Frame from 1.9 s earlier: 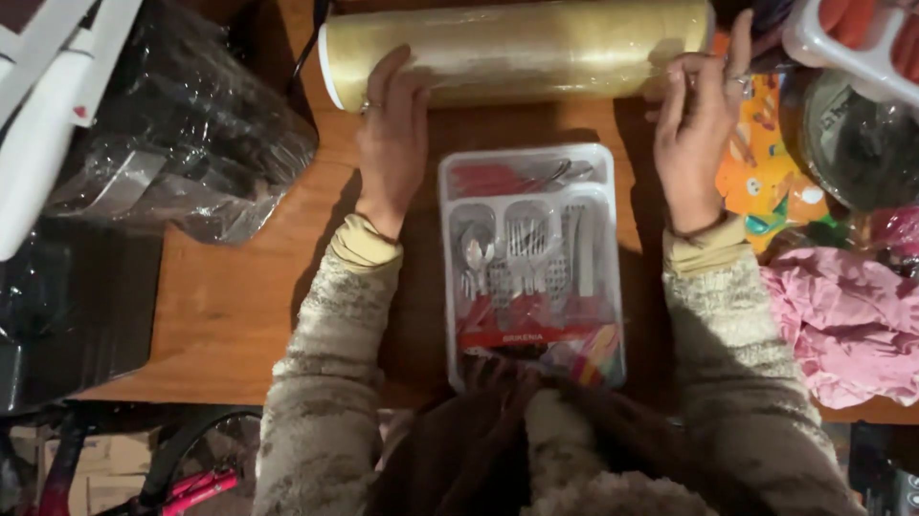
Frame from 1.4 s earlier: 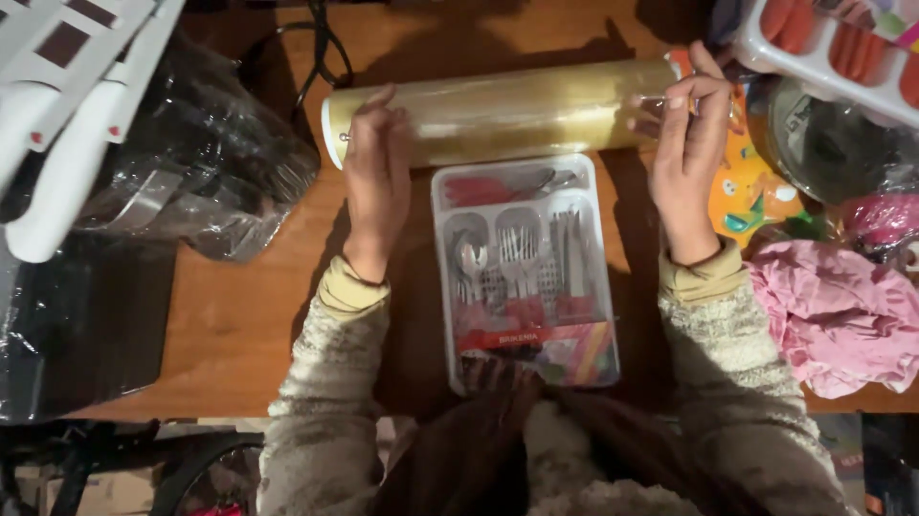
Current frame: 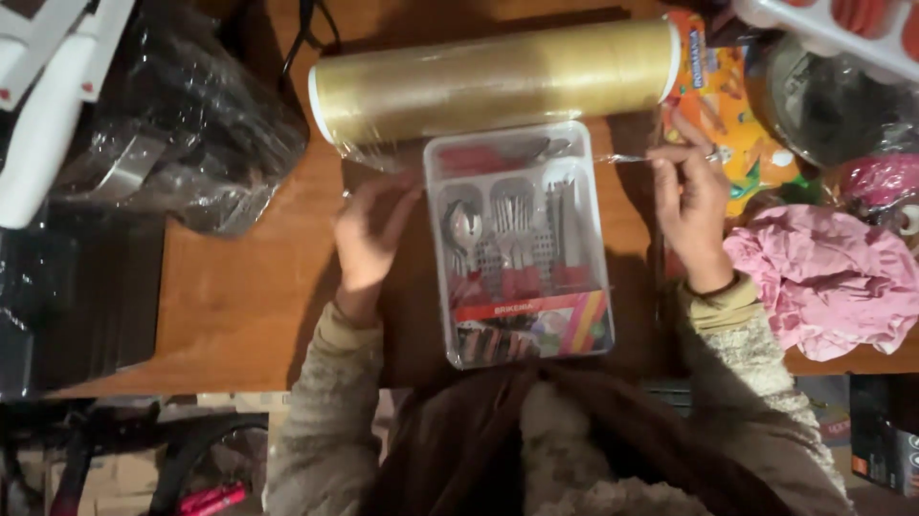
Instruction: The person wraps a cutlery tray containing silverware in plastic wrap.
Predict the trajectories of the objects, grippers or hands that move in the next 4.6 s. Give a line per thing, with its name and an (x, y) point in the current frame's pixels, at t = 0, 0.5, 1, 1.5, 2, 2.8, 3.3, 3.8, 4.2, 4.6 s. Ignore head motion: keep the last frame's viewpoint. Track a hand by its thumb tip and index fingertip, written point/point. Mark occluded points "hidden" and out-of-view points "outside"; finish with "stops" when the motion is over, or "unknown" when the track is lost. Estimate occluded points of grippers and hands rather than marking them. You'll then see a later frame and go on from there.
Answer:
roll of clear yellowish plastic wrap: (494, 82) (498, 75) (495, 79) (495, 82) (489, 81) (491, 73) (487, 76) (486, 74) (486, 75) (489, 44)
left hand: (414, 197)/(403, 180) (362, 169)/(376, 160) (353, 155)/(362, 156) (341, 170)/(349, 185) (331, 181)/(340, 195) (320, 162)/(312, 152) (338, 143)/(307, 138) (332, 144)/(335, 143) (335, 140)/(314, 99) (343, 124)/(312, 76)
right hand: (665, 155)/(662, 154) (660, 164)/(654, 160) (649, 136)/(639, 136) (649, 141)/(644, 164) (649, 145)/(656, 167) (675, 105)/(690, 91) (646, 99)/(681, 63) (646, 103)/(644, 105) (642, 106)/(638, 112) (634, 81)/(630, 87)

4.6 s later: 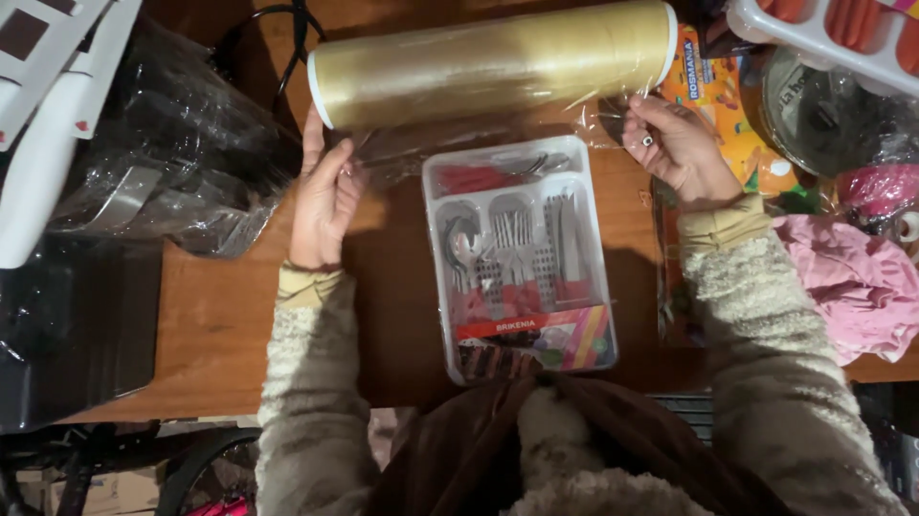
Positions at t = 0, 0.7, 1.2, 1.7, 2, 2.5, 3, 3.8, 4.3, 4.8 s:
roll of clear yellowish plastic wrap: (492, 66) (489, 53) (496, 70) (499, 81) (497, 83) (492, 68) (489, 42) (492, 79) (497, 91) (498, 109)
left hand: (347, 147)/(316, 100) (325, 118)/(325, 93) (322, 145)/(315, 106) (328, 176)/(311, 125) (333, 191)/(316, 130) (339, 181)/(317, 120) (341, 147)/(315, 88) (329, 187)/(318, 124) (326, 210)/(316, 138) (316, 252)/(301, 152)
right hand: (638, 99)/(634, 105) (656, 90)/(642, 87) (675, 122)/(640, 111) (680, 150)/(652, 126) (676, 156)/(645, 123) (658, 147)/(632, 96) (647, 121)/(628, 75) (672, 161)/(632, 120) (681, 188)/(631, 136) (708, 216)/(648, 144)

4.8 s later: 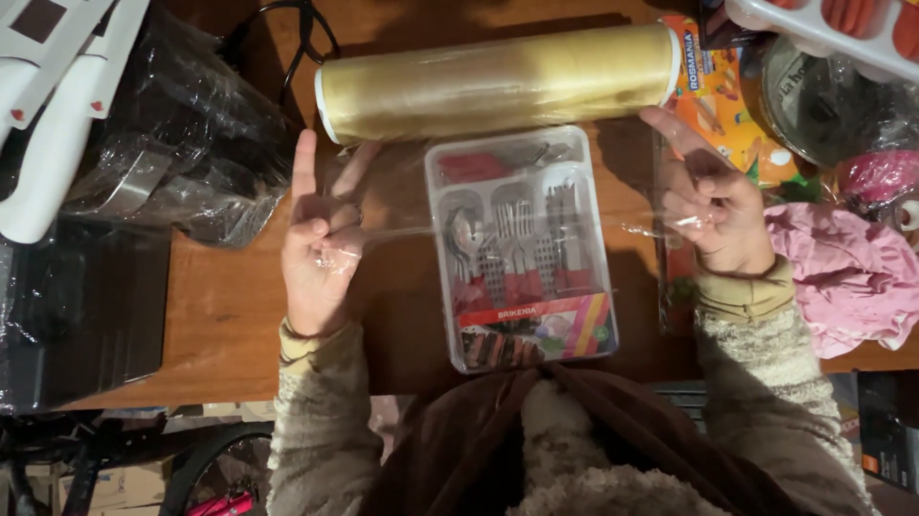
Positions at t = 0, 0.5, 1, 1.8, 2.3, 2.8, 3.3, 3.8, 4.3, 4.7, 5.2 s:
roll of clear yellowish plastic wrap: (498, 83) (498, 86) (500, 85) (496, 97) (489, 105) (491, 97) (500, 79) (493, 74) (493, 74) (495, 75) (492, 58)
left hand: (320, 227)/(304, 130) (328, 277)/(298, 175) (354, 290)/(341, 217) (361, 303)/(361, 304) (363, 302)/(360, 305) (365, 302)/(366, 295) (353, 271)/(345, 250) (337, 140)/(358, 149) (347, 133)/(358, 134) (347, 133)/(362, 130) (352, 138)/(357, 134)
right hand: (708, 188)/(648, 120) (720, 232)/(667, 148) (682, 250)/(649, 189) (676, 260)/(668, 257) (676, 257)/(675, 254) (661, 260)/(658, 247) (674, 257)/(660, 250) (658, 103)/(637, 117) (644, 100)/(631, 106) stops

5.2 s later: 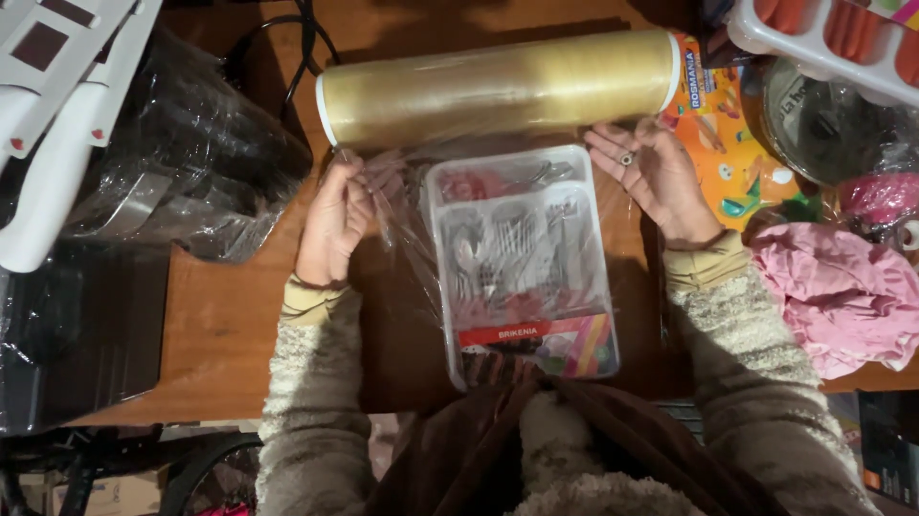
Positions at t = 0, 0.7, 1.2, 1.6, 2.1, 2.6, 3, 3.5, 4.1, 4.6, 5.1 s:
roll of clear yellowish plastic wrap: (497, 89) (498, 73) (502, 116) (504, 117) (489, 133) (499, 127) (508, 113) (497, 115) (506, 116) (509, 115) (513, 105)
left hand: (357, 164)/(362, 159) (366, 179)/(373, 177) (348, 242)/(350, 242) (390, 330)/(392, 326) (395, 352)/(398, 370) (396, 355)/(398, 372) (394, 379)/(393, 380) (346, 180)/(360, 186) (362, 173)/(381, 181) (362, 177)/(384, 178) (376, 179)/(379, 184)
right hand: (641, 130)/(638, 134) (669, 139)/(657, 152) (721, 204)/(714, 226) (705, 288)/(701, 280) (684, 310)/(683, 310) (670, 312)/(672, 308) (671, 351)/(670, 342) (679, 151)/(658, 153) (657, 140)/(644, 148) (660, 140)/(650, 149) (657, 142)/(655, 152)

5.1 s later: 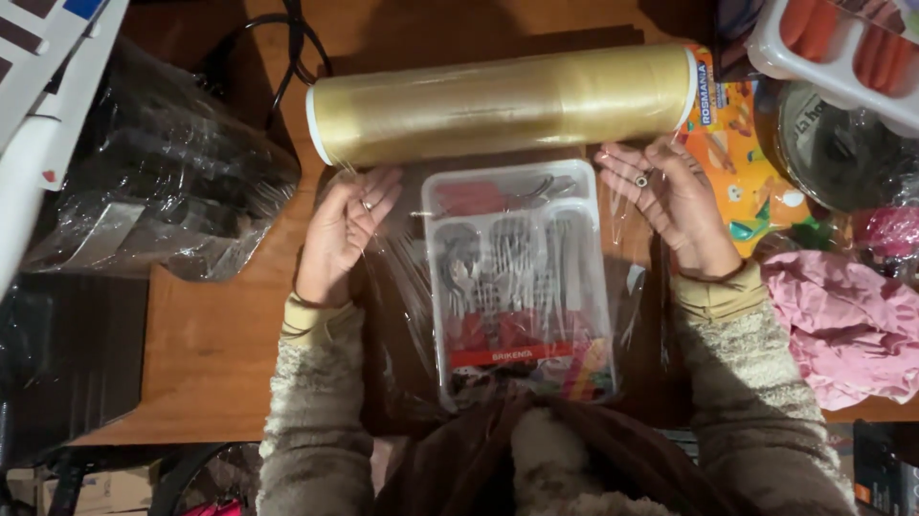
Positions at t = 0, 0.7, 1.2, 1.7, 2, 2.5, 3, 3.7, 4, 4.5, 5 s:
roll of clear yellowish plastic wrap: (503, 106) (505, 93) (500, 91) (501, 89) (502, 90) (503, 91) (508, 82) (510, 64) (510, 71) (520, 103) (514, 112)
left hand: (357, 181)/(361, 186) (346, 155)/(361, 154) (348, 168)/(349, 171) (322, 150)/(364, 163) (344, 151)/(364, 157) (350, 155)/(361, 157) (353, 159)/(356, 161) (352, 150)/(365, 152) (350, 157)/(356, 161) (360, 202)/(363, 203) (386, 250)/(390, 242)
right hand: (653, 149)/(650, 159) (660, 143)/(654, 155) (658, 125)/(648, 132) (664, 113)/(643, 136) (656, 114)/(641, 130) (650, 126)/(640, 136) (650, 132)/(650, 137) (653, 122)/(648, 126) (666, 124)/(661, 128) (678, 166)/(676, 174) (664, 235)/(655, 211)

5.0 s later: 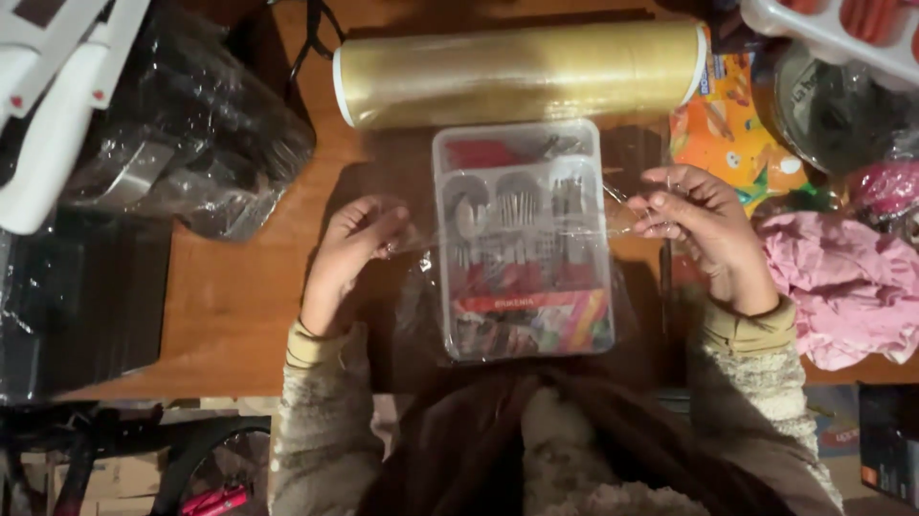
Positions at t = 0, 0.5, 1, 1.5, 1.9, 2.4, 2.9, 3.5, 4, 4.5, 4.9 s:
roll of clear yellowish plastic wrap: (520, 75) (512, 93) (502, 111) (492, 125) hidden hidden hidden hidden hidden hidden hidden
left hand: (395, 212)/(398, 205) (389, 232)/(379, 231) (386, 254)/(380, 246) (377, 269)/(370, 273) (400, 301)/(400, 295) (387, 307)/(380, 305) (413, 340)/(406, 336) (406, 342)/(398, 339) (401, 335)/(403, 344) (393, 337)/(391, 351) (395, 338)/(389, 354)
right hand: (664, 194)/(655, 173) (652, 215)/(653, 185) (640, 239)/(656, 193) (650, 256)/(677, 207) (663, 268)/(667, 251) (680, 272)/(678, 251) (669, 294)/(673, 270) (666, 312)/(689, 275) (666, 306)/(669, 284) (658, 297)/(650, 276) (677, 294)/(672, 275)

